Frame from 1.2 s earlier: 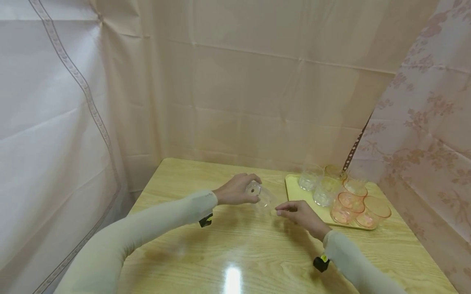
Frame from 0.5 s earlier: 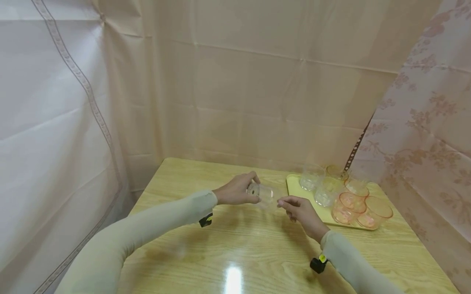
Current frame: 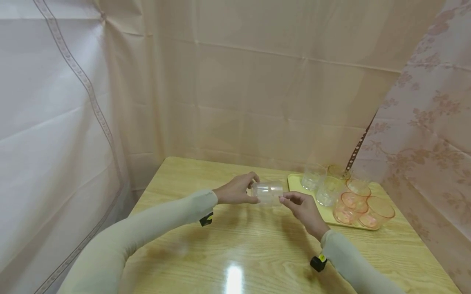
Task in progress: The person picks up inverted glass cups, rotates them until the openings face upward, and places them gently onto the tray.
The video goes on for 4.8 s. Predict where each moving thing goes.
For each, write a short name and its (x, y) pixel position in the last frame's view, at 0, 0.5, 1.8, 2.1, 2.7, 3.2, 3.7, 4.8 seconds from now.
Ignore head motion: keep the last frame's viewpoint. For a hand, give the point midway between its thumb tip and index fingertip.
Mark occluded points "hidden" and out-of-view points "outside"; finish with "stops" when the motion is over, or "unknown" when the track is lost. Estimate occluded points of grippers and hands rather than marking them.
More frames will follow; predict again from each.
clear glass cup: (268, 193) (271, 192) (294, 194) (298, 195) (309, 197) (314, 200) (317, 202) (317, 203)
left hand: (261, 193) (259, 193) (273, 206) (277, 206) (283, 207) (284, 207) (290, 209) (293, 209)
right hand: (281, 198) (281, 199) (304, 199) (308, 199) (317, 203) (323, 205) stops

